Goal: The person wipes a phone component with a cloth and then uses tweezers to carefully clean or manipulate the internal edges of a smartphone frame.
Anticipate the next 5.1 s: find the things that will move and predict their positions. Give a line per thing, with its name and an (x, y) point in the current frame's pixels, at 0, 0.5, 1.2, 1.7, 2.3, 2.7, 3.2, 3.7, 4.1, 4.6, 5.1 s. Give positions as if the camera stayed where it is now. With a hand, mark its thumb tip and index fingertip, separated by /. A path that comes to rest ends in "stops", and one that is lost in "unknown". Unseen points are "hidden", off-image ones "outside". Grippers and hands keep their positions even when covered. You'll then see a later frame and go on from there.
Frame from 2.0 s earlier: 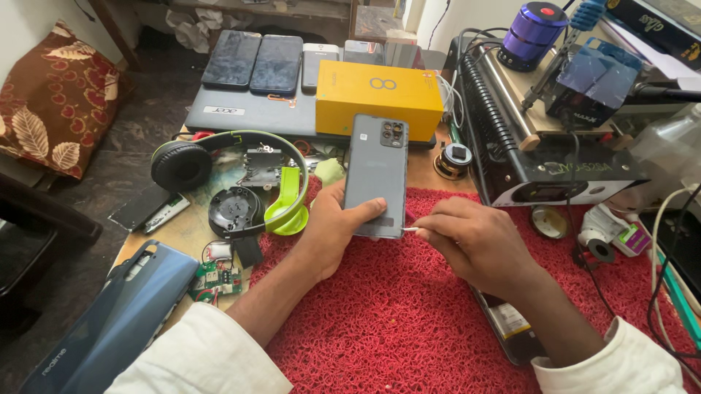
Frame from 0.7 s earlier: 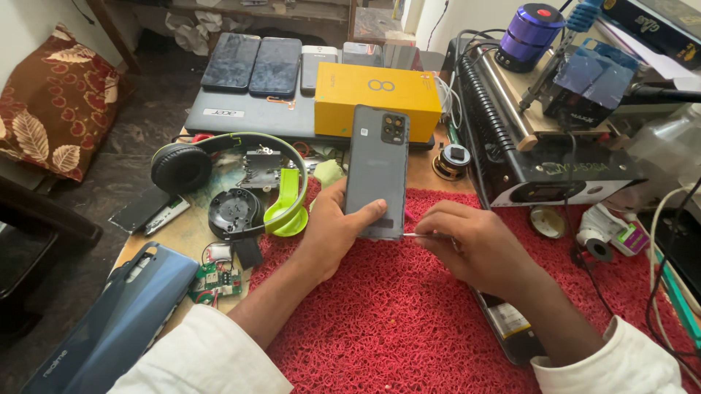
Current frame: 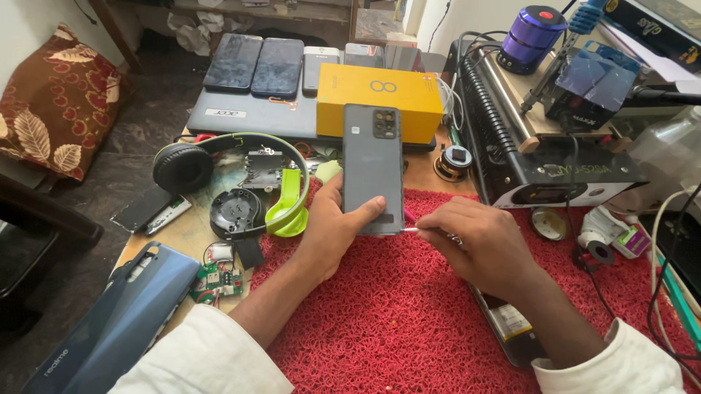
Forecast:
gray smartphone: (373, 169) (362, 175) (357, 170) (348, 168) (348, 170) (346, 169) (350, 169) (348, 185) (328, 193) (338, 186) (343, 181)
thin metal tweezers: (422, 230) (421, 228) (426, 226) (427, 225) (425, 223) (420, 218) (422, 220) (432, 203) (454, 209) (437, 204) (431, 207)
left hand: (381, 200)/(377, 177) (379, 202)/(370, 175) (378, 199)/(362, 169) (374, 197)/(366, 178) (373, 194)/(375, 188) (373, 194)/(373, 187) (377, 195)/(377, 187) (383, 207)/(384, 198) (384, 211)/(388, 206) (386, 207)/(392, 210) (389, 206)/(398, 209)
right hand: (423, 235)/(422, 226) (423, 238)/(427, 228) (425, 235)/(432, 224) (426, 233)/(431, 228) (421, 237)/(425, 223) (426, 226)/(424, 215) (431, 229)/(430, 220) (442, 216)/(443, 208) (456, 216)/(461, 214) (441, 215)/(443, 206) (436, 217)/(434, 206)

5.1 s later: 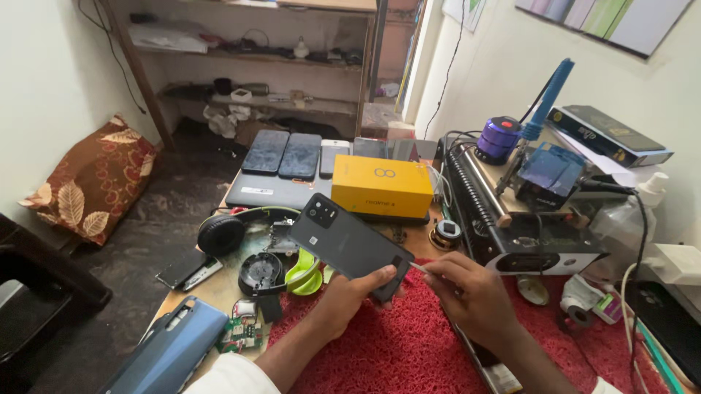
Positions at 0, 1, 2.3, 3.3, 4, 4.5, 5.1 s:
thin metal tweezers: (423, 270) (423, 274) (427, 281) (420, 280) (422, 277) (421, 276) (434, 281)
left hand: (389, 269)/(396, 272) (392, 276)/(397, 284) (392, 277)/(399, 289) (392, 279)/(401, 288) stops

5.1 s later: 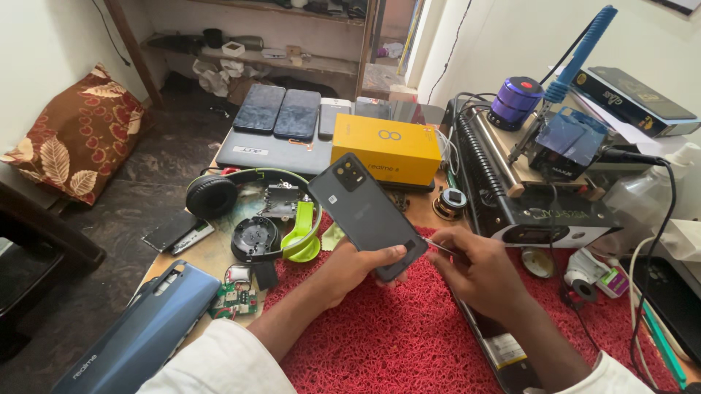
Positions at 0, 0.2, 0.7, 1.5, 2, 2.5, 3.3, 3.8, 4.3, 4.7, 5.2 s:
gray smartphone: (367, 216) (372, 212) (390, 210) (401, 211) stops
thin metal tweezers: (440, 247) (433, 245) (424, 253) (425, 258) (422, 255) (418, 252) (419, 243) stops
left hand: (400, 249)/(405, 257) (399, 250)/(400, 252) (397, 248)/(393, 242) (391, 236)/(393, 243) (391, 234)/(392, 242) (391, 235)/(391, 243) (382, 223)/(388, 236) (381, 222)/(387, 235) (385, 226)/(390, 238) stops
right hand: (433, 254)/(434, 245) (434, 251)/(432, 243) (429, 259)/(428, 249) (427, 268)/(429, 257) (423, 267)/(421, 256) (427, 262)/(427, 252) (426, 262)/(425, 255) (428, 258)/(424, 252) (429, 252)/(426, 245) stops

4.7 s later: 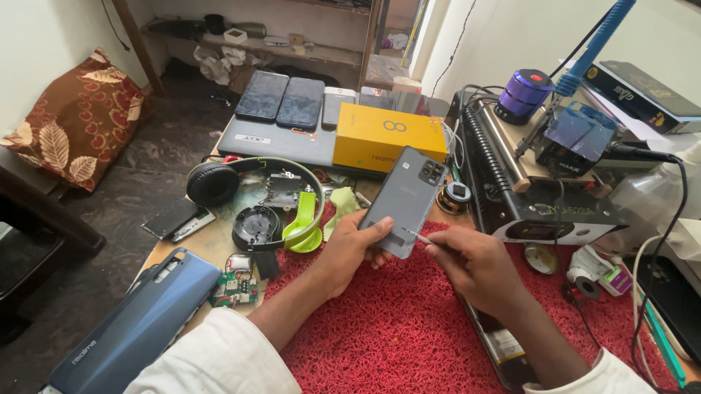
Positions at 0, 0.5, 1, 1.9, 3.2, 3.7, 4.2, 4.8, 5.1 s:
gray smartphone: (402, 201) (401, 203) (402, 204) (406, 206) (408, 205) (410, 206) (413, 211) (410, 208) (409, 204)
left hand: (388, 220)/(392, 232) (391, 223)/(394, 232) (388, 219)/(396, 227) (382, 213)/(397, 222) (380, 212)/(393, 205) (379, 211)/(391, 204) (381, 211)/(391, 202) (379, 210)/(386, 198) (376, 207)/(385, 199)

